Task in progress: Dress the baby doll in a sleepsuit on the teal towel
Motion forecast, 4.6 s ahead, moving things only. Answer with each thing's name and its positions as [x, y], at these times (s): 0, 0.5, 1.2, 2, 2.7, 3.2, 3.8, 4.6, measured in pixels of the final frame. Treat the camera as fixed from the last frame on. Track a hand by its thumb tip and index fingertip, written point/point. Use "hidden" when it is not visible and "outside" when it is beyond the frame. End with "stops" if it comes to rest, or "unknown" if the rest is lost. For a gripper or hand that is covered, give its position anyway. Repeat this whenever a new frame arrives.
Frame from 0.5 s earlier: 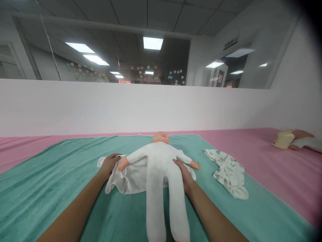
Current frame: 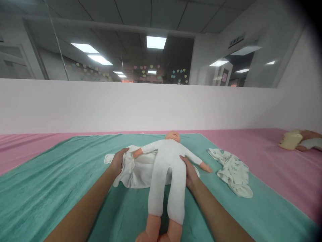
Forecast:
baby doll with white cloth body: [170, 161] [157, 165] [155, 167] [152, 171] [152, 170] [152, 173] [151, 171] [150, 170]
white patterned baby sleepsuit: [142, 169] [136, 164] [136, 165] [126, 165] [134, 164] [134, 164] [133, 165] [133, 161]
left hand: [131, 149]/[134, 152] [140, 147]/[141, 144] [135, 149]/[136, 154] [146, 151]/[149, 152] [129, 159]/[125, 163] unknown
right hand: [181, 157]/[176, 155] [168, 163]/[167, 156] [164, 164]/[165, 157] [161, 169]/[159, 163] [161, 170]/[160, 163] [161, 173]/[159, 163] stops

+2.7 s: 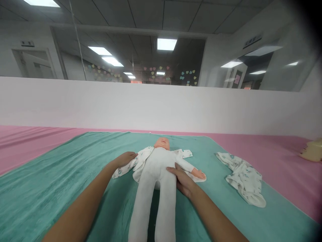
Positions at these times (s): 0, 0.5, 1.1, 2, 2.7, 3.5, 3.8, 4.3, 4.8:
white patterned baby sleepsuit: [143, 161] [142, 161] [142, 161] [142, 158] [138, 165] [136, 172] stops

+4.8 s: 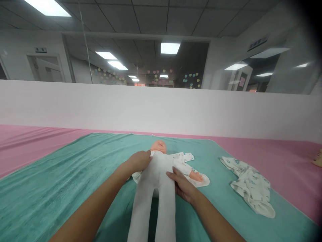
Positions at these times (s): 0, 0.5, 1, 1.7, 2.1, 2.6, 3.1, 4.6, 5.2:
white patterned baby sleepsuit: [137, 175] [135, 177] [135, 178] [128, 167] [127, 168] [127, 167] [127, 167] [133, 163] [134, 163]
left hand: [152, 157]/[148, 161] [152, 157]/[149, 161] [152, 158]/[149, 161] [150, 158]/[150, 160] [152, 156]/[150, 159] [152, 155]/[150, 159] [152, 155]/[150, 160] [155, 171]/[155, 169] [154, 171]/[157, 170]

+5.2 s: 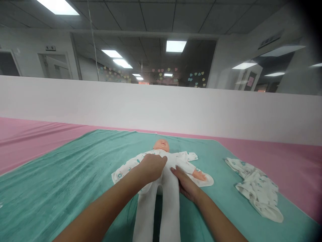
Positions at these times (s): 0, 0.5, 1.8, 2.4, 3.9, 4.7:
white patterned baby sleepsuit: [139, 159] [141, 158] [142, 159] [143, 159] [142, 179] [134, 162]
left hand: [158, 168]/[161, 167] [159, 170]/[163, 166] [160, 169]/[164, 165] [160, 171]/[165, 166] [152, 163]/[155, 156] [149, 161]/[152, 158]

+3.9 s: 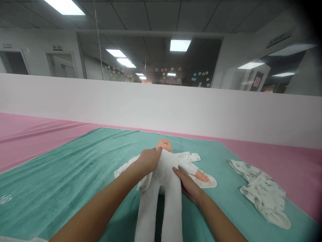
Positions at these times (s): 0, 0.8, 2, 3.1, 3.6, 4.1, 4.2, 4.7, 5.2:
baby doll with white cloth body: [164, 171] [164, 171] [164, 171] [165, 172] [165, 173] [166, 172] [166, 173] [168, 178] [170, 182]
white patterned baby sleepsuit: [145, 178] [137, 161] [138, 161] [140, 161] [141, 160] [142, 160] [142, 160] [146, 158] [149, 158]
left hand: [154, 162]/[158, 156] [152, 161]/[154, 157] [154, 164]/[159, 156] [157, 165]/[160, 159] [158, 164]/[161, 159] [159, 163]/[162, 159] [160, 163]/[163, 160] [163, 169]/[166, 164] [166, 172]/[168, 165]

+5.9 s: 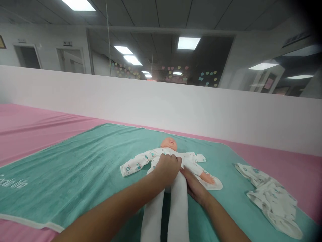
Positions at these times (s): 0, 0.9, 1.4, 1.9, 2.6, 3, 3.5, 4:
baby doll with white cloth body: [177, 182] [178, 187] [177, 186] [176, 177] [178, 179] [174, 178] [166, 170] [161, 171]
white patterned baby sleepsuit: [156, 155] [156, 159] [156, 159] [155, 157] [160, 155] [165, 153] [185, 172] [183, 173]
left hand: [173, 169]/[175, 164] [176, 169]/[177, 166] [175, 170]/[177, 166] [175, 159]/[178, 159] [185, 160]/[187, 160] [193, 166]/[195, 162] [183, 154]/[187, 152] [179, 154]/[183, 153]
right hand: [182, 167]/[176, 162] [181, 168]/[175, 165] [178, 165]/[174, 162] [182, 166]/[177, 166] [197, 170]/[195, 164] [197, 165]/[201, 162] [193, 168]/[196, 162] [200, 171]/[195, 165]

